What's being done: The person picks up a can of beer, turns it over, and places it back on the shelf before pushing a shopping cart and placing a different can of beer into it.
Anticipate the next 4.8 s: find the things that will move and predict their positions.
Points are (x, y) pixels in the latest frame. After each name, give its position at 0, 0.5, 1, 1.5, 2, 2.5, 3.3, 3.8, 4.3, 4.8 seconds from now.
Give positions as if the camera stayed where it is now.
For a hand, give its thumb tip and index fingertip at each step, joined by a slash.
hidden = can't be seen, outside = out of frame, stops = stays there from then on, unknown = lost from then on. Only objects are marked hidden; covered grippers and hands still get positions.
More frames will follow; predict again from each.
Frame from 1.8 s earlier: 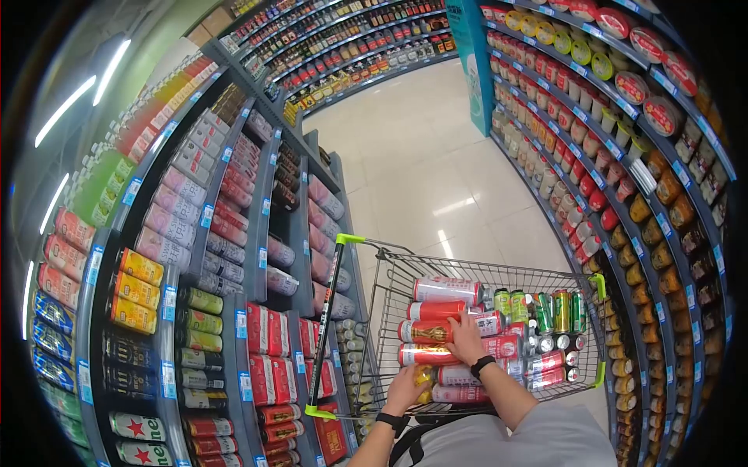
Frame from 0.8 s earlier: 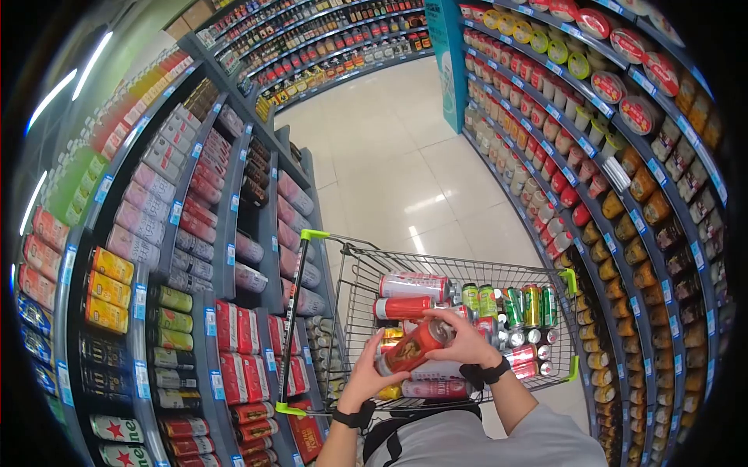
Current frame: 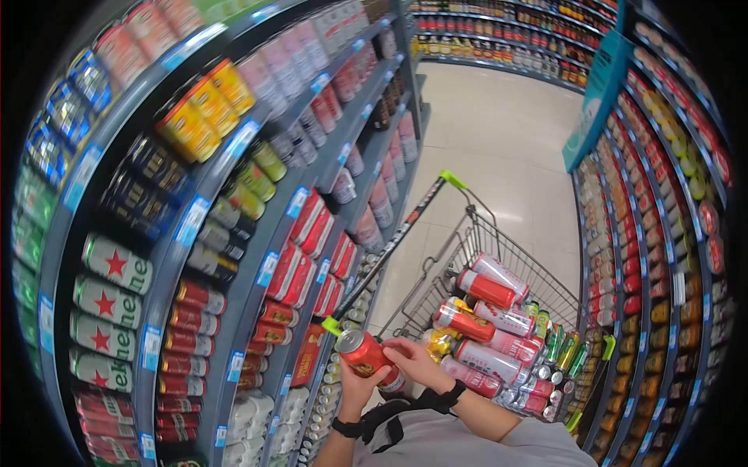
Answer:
red and gold beer can: (369, 360) (281, 384) (257, 390) (268, 382) (261, 371) (263, 368) hidden hidden (268, 356) (268, 356)
left hand: (388, 367)/(360, 344) (287, 385)/(274, 374) (270, 399)/(251, 388) (274, 397)/(264, 383) (262, 376)/(258, 373) (260, 372)/(260, 369) (265, 365)/(269, 363) (273, 365)/(270, 360) (278, 372)/(267, 366) (314, 347)/(306, 333)
right hand: (385, 355)/(382, 344) (299, 401)/(299, 368) (269, 412)/(258, 382) (272, 398)/(265, 371) (264, 379)/(254, 356) (261, 369)/(254, 358) (264, 367)/(257, 352) (274, 373)/(268, 348) (278, 357)/(274, 343) (319, 333)/(319, 323)

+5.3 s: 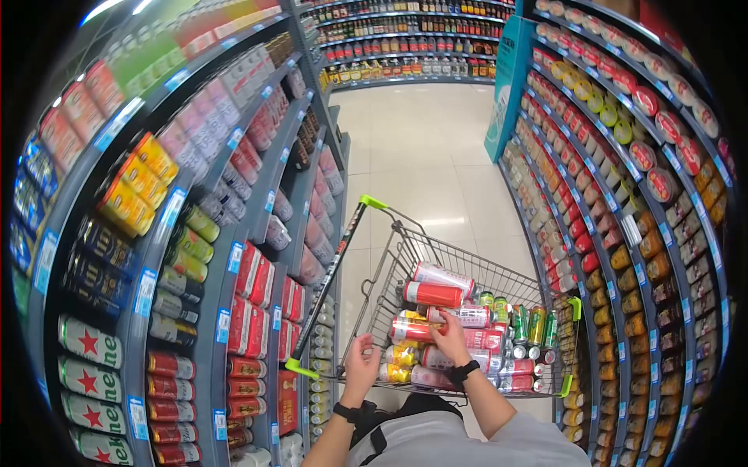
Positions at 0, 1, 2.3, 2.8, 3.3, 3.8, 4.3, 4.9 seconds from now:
red and gold beer can: (415, 332) (422, 336) (272, 423) (273, 451) (262, 450) (248, 446) (250, 438) (253, 433)
left hand: (377, 349)/(368, 336) (416, 350)/(405, 332) (284, 452)/(253, 442) (262, 464)/(263, 455) (259, 457)/(253, 456) (256, 449)/(241, 451) (251, 441)/(242, 442) (243, 432)/(239, 433)
right hand: (431, 329)/(440, 313) (436, 347)/(436, 320) (263, 440)/(264, 415) (264, 462)/(258, 441) (250, 452)/(246, 440) (245, 455)/(235, 440) (253, 449)/(241, 434) (258, 437)/(244, 422)

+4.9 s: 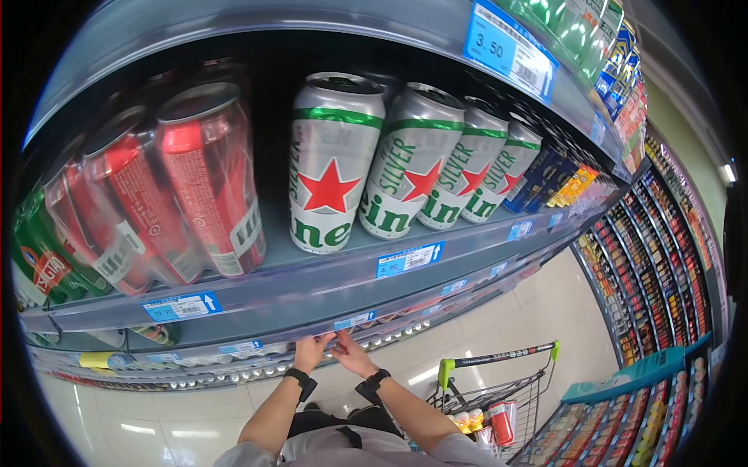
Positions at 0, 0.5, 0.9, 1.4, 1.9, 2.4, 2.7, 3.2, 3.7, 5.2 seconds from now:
red and gold beer can: (501, 425) (501, 425) (501, 425) (501, 425) (501, 425) (501, 425) (502, 425) (514, 425) (499, 421) (309, 364)
left hand: (334, 336)/(325, 329) (328, 341)/(320, 330) (353, 379)/(347, 369) (449, 410)/(452, 395) (503, 435)/(505, 423) (503, 444)/(514, 430) (499, 444)/(518, 435) (516, 440)/(530, 423) (519, 421)/(518, 411) (319, 374)/(303, 351)
right hand: (330, 350)/(335, 326) (351, 363)/(355, 350) (398, 373)/(401, 362) (469, 415)/(472, 408) (516, 445)/(517, 442) (510, 461)/(509, 459) outside outside (509, 439)/(513, 431) (311, 368)/(321, 343)

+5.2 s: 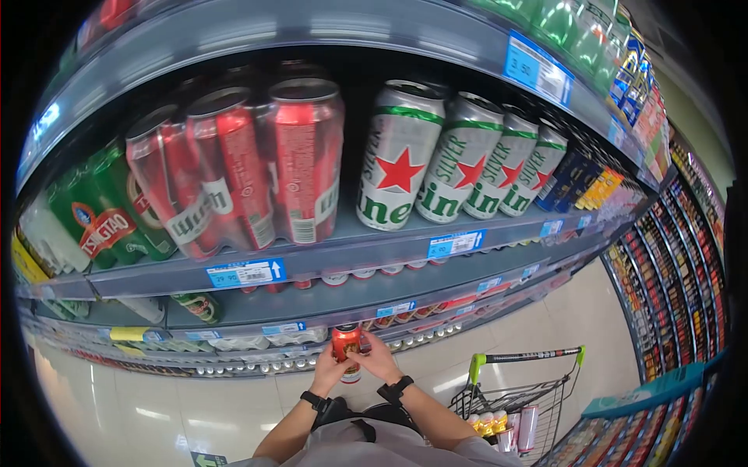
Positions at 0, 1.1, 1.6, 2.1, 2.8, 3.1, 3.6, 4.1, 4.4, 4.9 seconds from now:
red and gold beer can: (347, 351) (345, 340) (344, 333) (344, 332) (341, 322) stops
wire shopping cart with green corners: (514, 414) (514, 414) (514, 414) (514, 414) (514, 414) (514, 414) (514, 414) (514, 414) (532, 458) (531, 446)
left hand: (356, 361)/(342, 338) (347, 345)/(329, 327) (340, 346)/(329, 329) (338, 345)/(336, 326) (359, 344)/(363, 352) (399, 357)/(401, 364) (463, 399)/(459, 396) (494, 452)/(495, 444) outside/(477, 461) outside/(462, 456)
right hand: (350, 353)/(361, 330) (350, 352)/(356, 327) (349, 349)/(354, 323) (348, 347)/(354, 318) (377, 352)/(379, 340) (424, 368)/(428, 358) (466, 419)/(473, 418) (470, 456)/(482, 450) outside outside

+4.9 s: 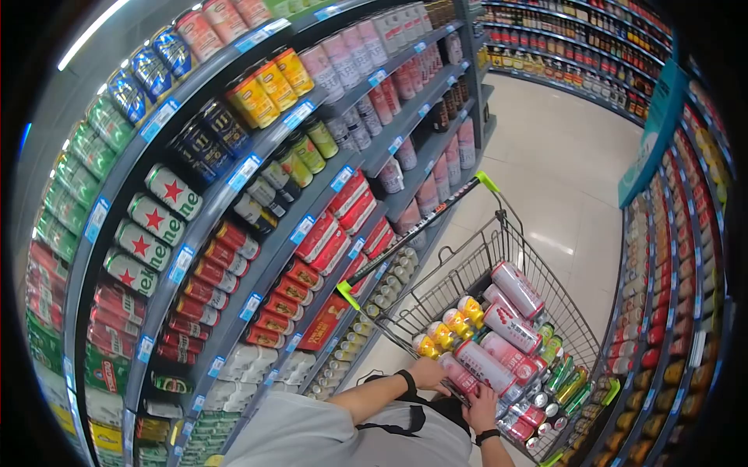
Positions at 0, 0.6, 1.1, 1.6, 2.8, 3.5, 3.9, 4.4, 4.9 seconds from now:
wire shopping cart with green corners: (491, 321) (491, 316) (496, 310) (497, 295) (510, 226) (528, 182) (536, 164) (544, 146) (552, 133)
left hand: (447, 396)/(441, 373) (452, 388)/(445, 366) (465, 379)/(455, 357) (469, 361)/(459, 339) (489, 273)/(480, 256) (512, 208)/(501, 198) (527, 179)/(515, 172) (535, 150)/(524, 145) (537, 128)/(531, 124)
right hand: (464, 406)/(469, 397) (469, 399)/(473, 390) (482, 388)/(486, 380) (488, 369)/(492, 361) (506, 283)/(509, 277) (527, 218)/(529, 213) (539, 188)/(541, 186) (544, 160)/(547, 158) (546, 135)/(548, 133)

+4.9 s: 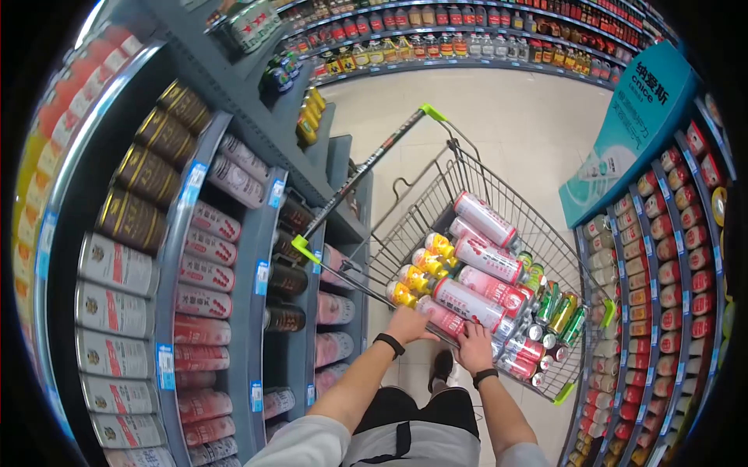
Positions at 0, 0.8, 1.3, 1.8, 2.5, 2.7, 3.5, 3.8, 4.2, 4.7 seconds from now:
wire shopping cart with green corners: (467, 263) (477, 197) (459, 176) stops
large white and red bottle-shaped can: (471, 305) (471, 305) (471, 305) (455, 181) (470, 169) (449, 152) (284, 247) (271, 251) (254, 240) (251, 246)
left hand: (438, 341)/(426, 314) (460, 241)/(443, 224) (436, 211)/(426, 196) (435, 188)/(427, 175) (395, 190)/(393, 187) (377, 199)/(376, 195) (292, 258)/(286, 248) (275, 253)/(275, 252) (260, 239)/(260, 243) (252, 238)/(254, 246)
right hand: (456, 349)/(461, 338) (476, 252)/(481, 243) (460, 200)/(473, 187) (455, 195)/(465, 171) (470, 174)/(484, 171) (450, 161)/(455, 160) (293, 260)/(301, 238) (292, 257)/(285, 242) (268, 242)/(261, 228) (261, 241)/(259, 237)

